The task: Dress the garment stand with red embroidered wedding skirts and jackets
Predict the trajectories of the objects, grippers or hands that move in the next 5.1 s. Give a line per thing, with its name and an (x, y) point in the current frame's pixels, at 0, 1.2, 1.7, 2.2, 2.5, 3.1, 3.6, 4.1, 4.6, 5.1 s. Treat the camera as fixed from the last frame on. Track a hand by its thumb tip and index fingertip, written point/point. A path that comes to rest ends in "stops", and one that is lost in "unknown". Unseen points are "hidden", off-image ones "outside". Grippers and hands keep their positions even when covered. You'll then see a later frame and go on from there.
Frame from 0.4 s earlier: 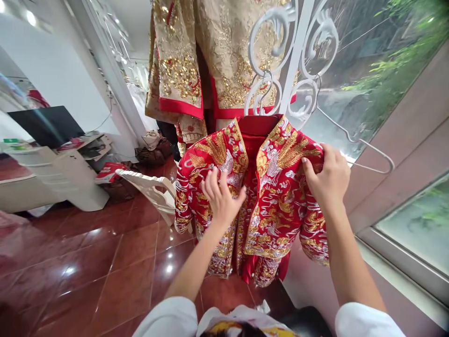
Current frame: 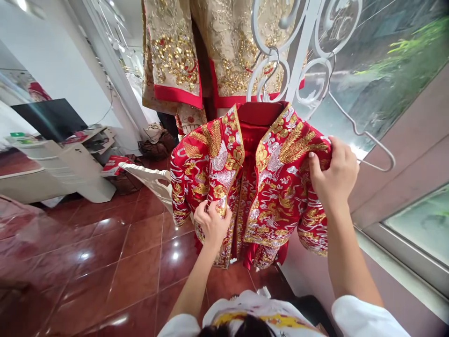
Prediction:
red embroidered wedding jacket and skirt on hanger: (247, 183) (260, 186) (248, 173) (248, 176) (246, 174) (244, 171) stops
left hand: (223, 207)/(217, 202) (257, 196)/(259, 201) (235, 247)/(235, 247) (248, 254)/(248, 251) (252, 258)/(251, 254) (254, 260)/(254, 256) (255, 258)/(255, 254) (255, 259)/(254, 253) (256, 261)/(248, 248) (257, 264)/(250, 252)
right hand: (313, 155)/(325, 138) (253, 184)/(253, 190) unknown

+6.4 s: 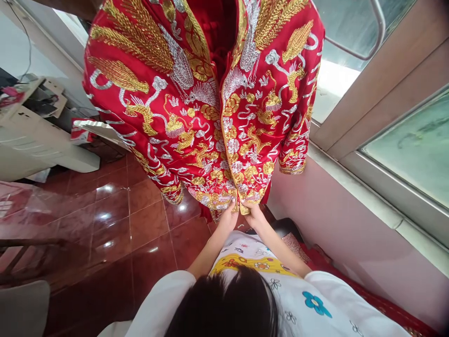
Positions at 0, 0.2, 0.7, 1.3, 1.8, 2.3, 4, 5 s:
left hand: (234, 199)/(234, 191) (235, 200)/(231, 191) (237, 202)/(230, 192) (234, 201)/(234, 198) (236, 204)/(231, 196) (243, 204)/(240, 199) (228, 191)/(225, 187) (227, 192)/(222, 187)

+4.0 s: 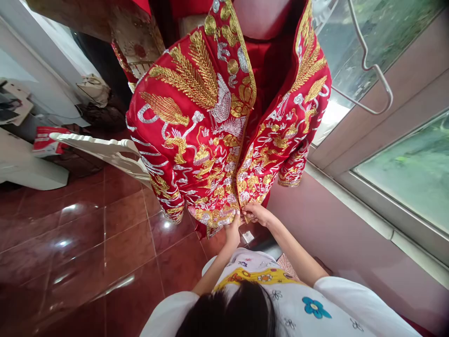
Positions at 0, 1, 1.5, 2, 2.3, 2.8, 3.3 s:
left hand: (240, 212)/(235, 206) (240, 214)/(233, 207) (242, 215)/(240, 210) (238, 215)/(234, 210) (237, 215)/(232, 211) (240, 217)/(240, 220) (242, 216)/(240, 217)

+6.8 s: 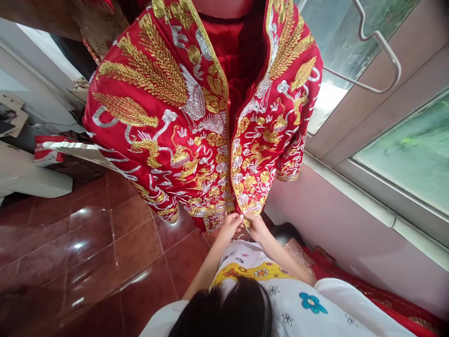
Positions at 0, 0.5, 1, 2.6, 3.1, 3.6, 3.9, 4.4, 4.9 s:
left hand: (246, 216)/(243, 220) (241, 219)/(237, 216) (234, 210)/(237, 212) (240, 217)/(238, 230) (242, 223)/(241, 218) (240, 224)/(237, 216) (242, 220)/(239, 219) (246, 220)/(243, 221) (245, 218)/(242, 221)
right hand: (243, 213)/(245, 212) (244, 216)/(248, 209) (246, 217)/(249, 207) (246, 218)/(249, 218) (247, 220)/(251, 210) (251, 212)/(253, 205) (248, 219)/(252, 211) (248, 217)/(251, 219) (249, 218)/(253, 217)

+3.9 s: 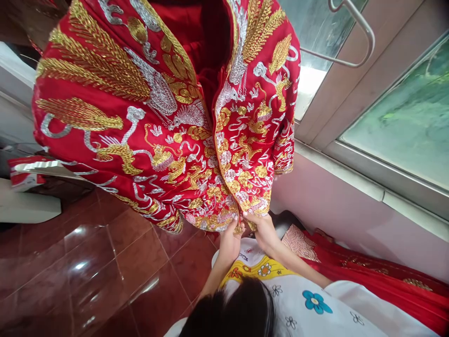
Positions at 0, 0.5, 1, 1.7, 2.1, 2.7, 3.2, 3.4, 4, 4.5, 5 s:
red embroidered wedding jacket and skirt on hanger: (199, 124) (199, 124) (199, 124) (199, 124) (200, 125) (200, 125) (202, 123) (203, 126) (209, 131) (209, 136) (208, 142)
left hand: (239, 217)/(235, 215) (242, 215)/(240, 217) (241, 214)/(239, 217) (241, 214)/(238, 216) (240, 214)/(232, 207) (241, 214)/(237, 214) (239, 216)/(236, 217) (237, 214)/(234, 213) (239, 207)/(239, 215) (234, 198)/(236, 204) (224, 172)/(225, 177)
right hand: (244, 214)/(247, 206) (243, 213)/(247, 214) (245, 214)/(249, 212) (244, 213)/(247, 208) (241, 210)/(246, 211) (254, 213)/(255, 218) (242, 214)/(245, 221) (241, 215)/(242, 220) (228, 187)/(228, 193) (226, 177)/(228, 185) (217, 155)/(220, 166)

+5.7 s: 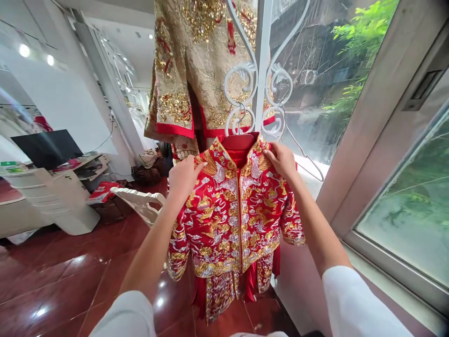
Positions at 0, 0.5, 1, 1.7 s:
red embroidered wedding jacket and skirt on hanger: (235, 208) (231, 213) (234, 206) (247, 277)
left hand: (204, 161)/(194, 161) (200, 155)/(193, 165) (203, 146)/(190, 151) (219, 241)/(213, 247)
right hand: (266, 150)/(267, 146) (265, 150)/(278, 161) (275, 142)/(284, 156) (274, 240)/(281, 253)

